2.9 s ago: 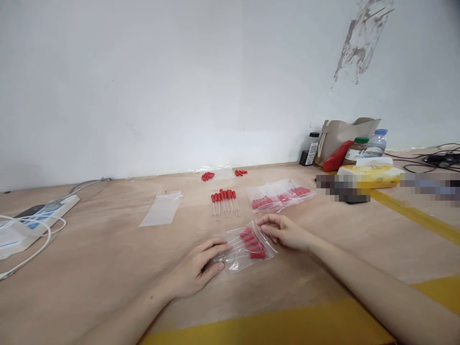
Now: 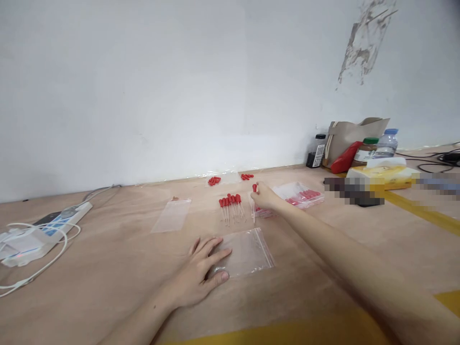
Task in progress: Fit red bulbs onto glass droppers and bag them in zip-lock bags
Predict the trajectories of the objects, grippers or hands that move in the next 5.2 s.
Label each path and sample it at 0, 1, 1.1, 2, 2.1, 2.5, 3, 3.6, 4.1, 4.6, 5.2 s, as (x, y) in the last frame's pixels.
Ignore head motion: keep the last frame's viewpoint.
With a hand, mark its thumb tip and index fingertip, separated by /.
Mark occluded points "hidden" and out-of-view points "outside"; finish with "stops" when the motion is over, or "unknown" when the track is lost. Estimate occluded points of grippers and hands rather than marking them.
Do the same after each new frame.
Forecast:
clear zip-lock bag: (244, 253) (247, 251) (247, 251) (248, 249) (247, 249) (245, 251) (254, 249) stops
glass dropper with red bulb: (254, 199) (278, 220) (277, 222) (260, 238) (258, 240) (257, 243) (259, 245) (252, 252) stops
glass dropper with red bulb: hidden hidden hidden hidden hidden hidden hidden hidden (240, 205) (240, 206) (288, 218)
right hand: (251, 194)/(252, 188) (279, 213)/(286, 206) (276, 217)/(283, 209) (264, 241)/(266, 237) (263, 242)/(265, 238) (262, 249)/(264, 244) (277, 248)/(271, 239) (272, 225)/(268, 225) (239, 204)/(241, 197) (239, 202)/(238, 197) (284, 213)/(294, 199)

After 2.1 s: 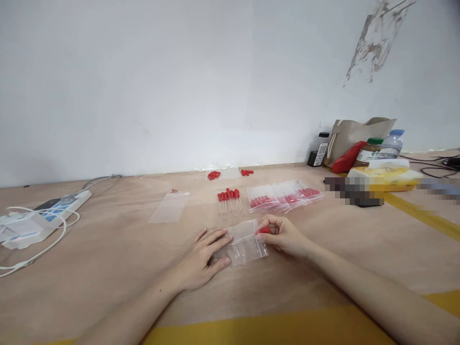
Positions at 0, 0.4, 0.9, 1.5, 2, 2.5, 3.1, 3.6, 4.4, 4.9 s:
glass dropper with red bulb: (254, 234) (252, 237) (254, 239) (246, 245) (246, 245) (246, 245) (246, 245) (246, 245) (246, 245) hidden
glass dropper with red bulb: hidden hidden hidden hidden (238, 200) (238, 201) (285, 214) (263, 230) (246, 246) hidden
right hand: (258, 237)/(261, 233) (257, 243)/(259, 238) (272, 243)/(267, 234) (268, 221)/(265, 220) (237, 199)/(239, 192) (237, 197)/(236, 192) (281, 209)/(292, 196) (270, 232)/(269, 227) (265, 239)/(258, 239) (243, 198)/(243, 199)

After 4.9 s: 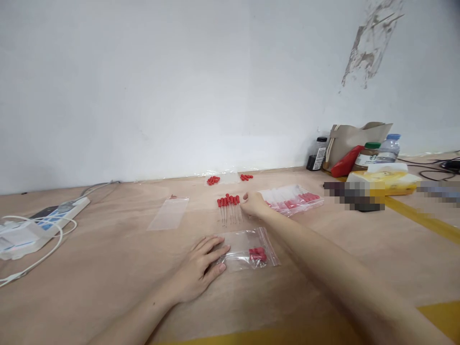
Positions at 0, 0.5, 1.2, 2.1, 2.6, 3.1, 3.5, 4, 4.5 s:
glass dropper with red bulb: (239, 206) (257, 190) (278, 223) (245, 247) hidden hidden hidden hidden hidden
glass dropper with red bulb: hidden hidden hidden hidden (235, 207) (245, 200) (285, 219) (264, 229) (250, 240)
right hand: (243, 204)/(243, 204) (254, 190)/(258, 178) (277, 219)/(286, 209) (270, 247)/(258, 244) (240, 203)/(239, 200) (236, 196)/(239, 192) (284, 211)/(291, 202) (273, 218)/(273, 214) (263, 237)/(264, 233)

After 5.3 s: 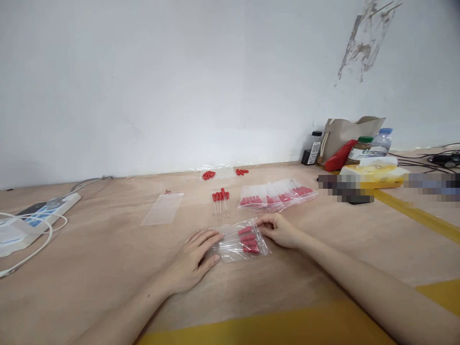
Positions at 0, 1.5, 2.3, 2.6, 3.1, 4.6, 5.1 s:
clear zip-lock bag: (240, 241) (240, 241) (241, 243) (240, 242) (239, 241) (264, 192) (253, 196)
clear zip-lock bag: (162, 209) (162, 209) (162, 209) (162, 209) (162, 209) (164, 207) (183, 248)
glass dropper with red bulb: (228, 202) (277, 206) (268, 218) (254, 228) (245, 230) hidden hidden
left hand: (217, 256)/(226, 236) (217, 256)/(225, 239) (217, 256)/(224, 237) (217, 256)/(224, 235) (218, 256)/(224, 235) (177, 222)/(171, 213) (166, 273)/(169, 268)
right hand: (257, 231)/(252, 232) (275, 202)/(288, 184) (270, 212)/(275, 209) (261, 231)/(260, 224) (254, 226)/(249, 226) (272, 181)/(274, 183) (261, 195)/(267, 195)

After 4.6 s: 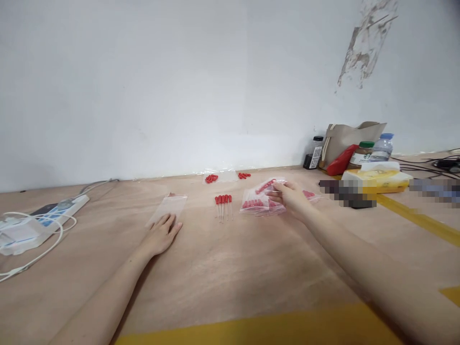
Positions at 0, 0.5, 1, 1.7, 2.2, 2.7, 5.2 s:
clear zip-lock bag: (266, 195) (255, 199) stops
clear zip-lock bag: (169, 209) (188, 248) (227, 250) (232, 249) (234, 248) hidden (234, 241)
glass dropper with red bulb: (231, 206) (231, 206) (230, 205) (272, 213) (269, 220) (251, 238) (239, 243)
glass dropper with red bulb: hidden hidden hidden (227, 205) (227, 205) (227, 205) (254, 195)
left hand: (181, 223)/(175, 215) (171, 272)/(174, 268) (218, 268)/(227, 247) (215, 260)/(223, 235) (216, 260)/(222, 233) unknown
right hand: (274, 184)/(276, 186) (263, 198)/(269, 198) (232, 204)/(230, 199) (268, 208)/(276, 192) (268, 214)/(275, 208) (261, 240)/(262, 235) (253, 198)/(252, 179)

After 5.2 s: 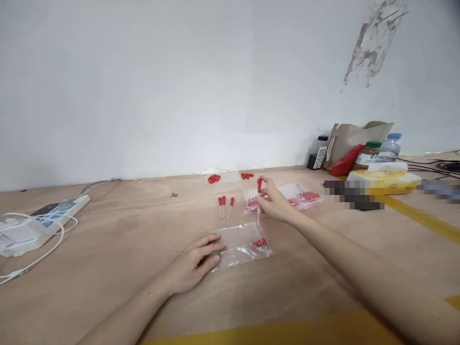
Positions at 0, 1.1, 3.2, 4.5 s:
glass dropper with red bulb: (259, 196) (247, 241) hidden hidden
glass dropper with red bulb: (231, 209) (231, 209) hidden (249, 242)
right hand: (257, 199)/(257, 180) (260, 237)/(262, 235) unknown

